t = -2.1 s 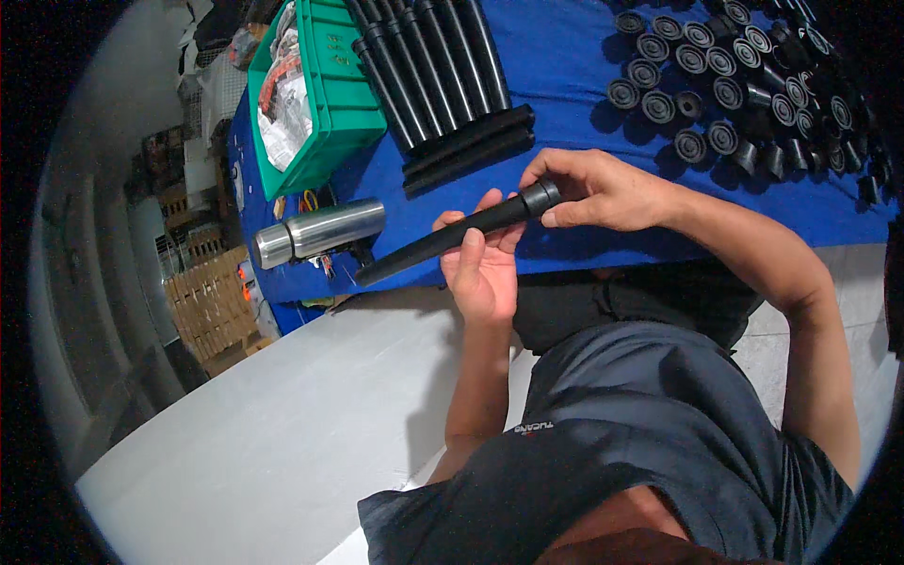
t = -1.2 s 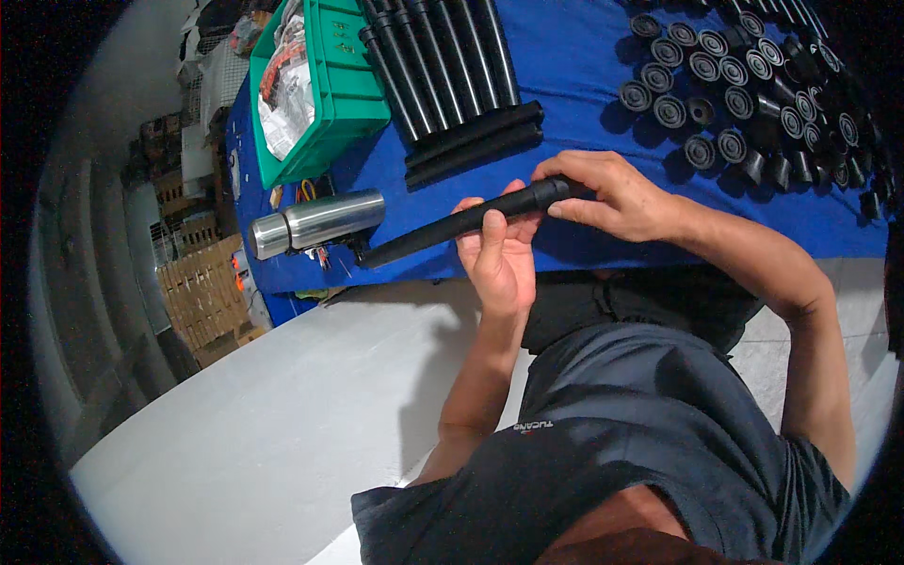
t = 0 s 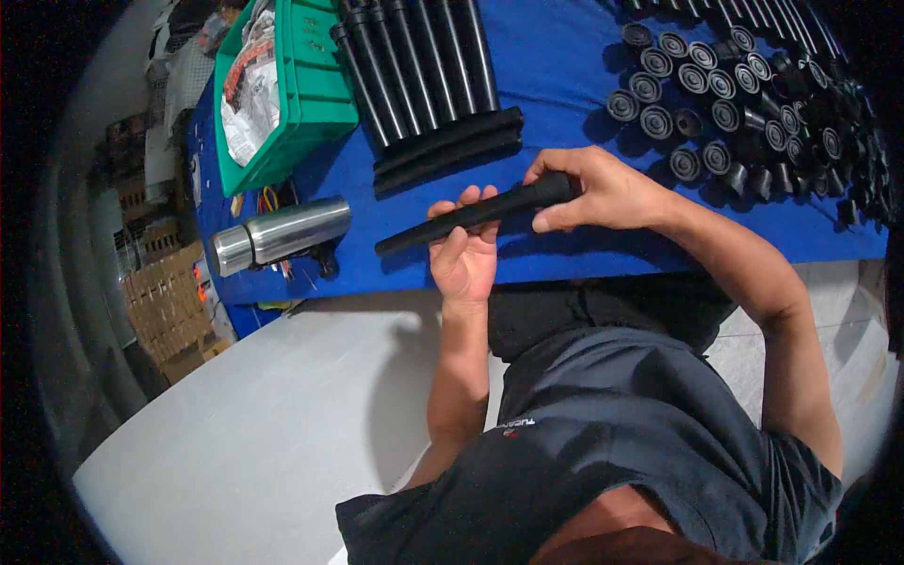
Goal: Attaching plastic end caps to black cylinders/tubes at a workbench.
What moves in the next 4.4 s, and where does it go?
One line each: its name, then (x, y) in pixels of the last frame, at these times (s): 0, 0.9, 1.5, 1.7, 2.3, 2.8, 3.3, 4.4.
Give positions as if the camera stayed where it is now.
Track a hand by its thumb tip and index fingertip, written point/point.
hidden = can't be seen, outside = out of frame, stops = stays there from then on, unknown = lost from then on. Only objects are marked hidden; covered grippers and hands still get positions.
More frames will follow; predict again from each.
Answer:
black plastic end cap: (558, 188) (554, 191) (538, 194) stops
left hand: (457, 231)/(447, 200) (461, 234)/(450, 205) (455, 237)/(443, 211) (445, 232)/(438, 208) (448, 239)/(443, 214) (439, 227)/(439, 203) stops
right hand: (541, 216)/(535, 183) (532, 216)/(530, 193) (522, 215)/(522, 187) (523, 220)/(517, 186) (524, 222)/(520, 201) (523, 227)/(521, 199) (522, 220)/(516, 189) (525, 220)/(518, 192)

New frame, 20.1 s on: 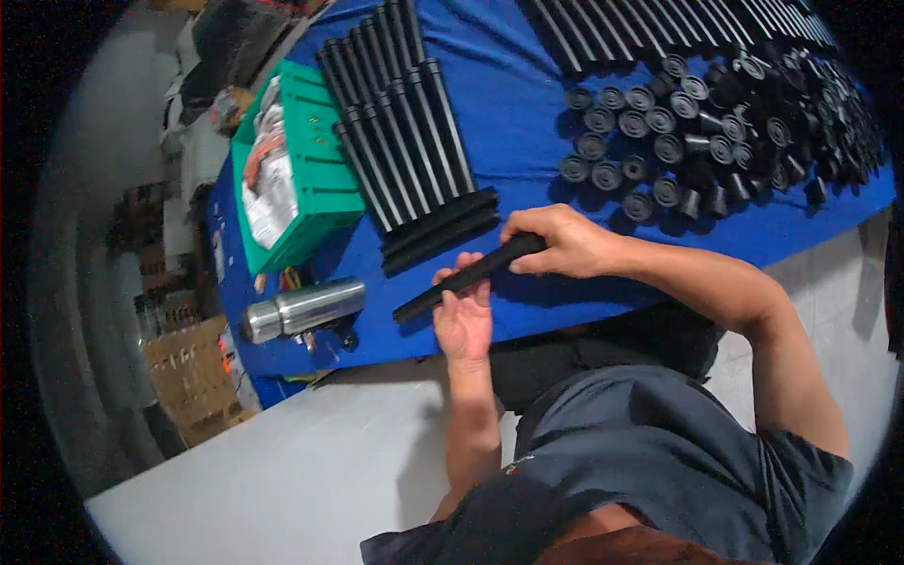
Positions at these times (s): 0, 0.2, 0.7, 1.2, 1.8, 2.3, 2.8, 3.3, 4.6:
black tapered tube: (463, 280) (461, 290) (475, 298) (458, 295) (367, 148) (378, 158) stops
black plastic end cap: (528, 246) (526, 247) (528, 252) (507, 244) (351, 95) (360, 106) stops
black tapered tube: (444, 246) (444, 246) (444, 246) (444, 246) (444, 246) (444, 246) (444, 246) (444, 246) (437, 281)
left hand: (445, 294)/(446, 271) (437, 307)/(439, 285) (457, 322)/(440, 296) (450, 322)/(436, 296) (375, 145)/(358, 117) (389, 148)/(374, 125) (392, 146)/(376, 127) (402, 185)/(388, 170) (430, 292)/(431, 252)
right hand: (513, 265)/(511, 241) (511, 268)/(506, 255) (514, 277)/(506, 264) (498, 243)/(500, 254) (507, 285)/(515, 273) (508, 286)/(514, 271) (508, 286)/(515, 272) (514, 291)/(522, 279) (509, 286)/(514, 276)

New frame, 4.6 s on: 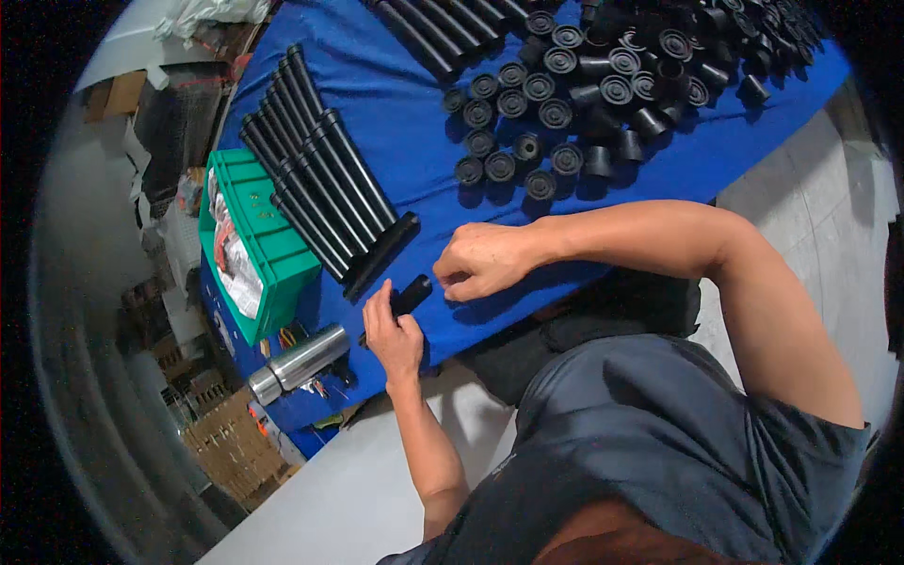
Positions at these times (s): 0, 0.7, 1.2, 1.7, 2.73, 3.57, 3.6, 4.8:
black tapered tube: (397, 307) (393, 318) (393, 318) (394, 307) (465, 347) (436, 324) (437, 328) (469, 357)
black plastic end cap: (469, 171) (469, 171) (436, 239) stops
left hand: (398, 317)/(386, 282) (482, 187)/(452, 150) (448, 245)/(425, 217) (396, 320)/(388, 295) (474, 360)/(471, 325) (446, 328)/(417, 315) (453, 333)/(423, 318) (466, 360)/(483, 344)
right hand: (455, 296)/(460, 284) (476, 304)/(477, 294) (486, 320)/(493, 303) (479, 313)/(477, 302) (495, 345)/(463, 344) (464, 320)/(435, 316) (466, 322)/(438, 319) (484, 343)/(462, 343)

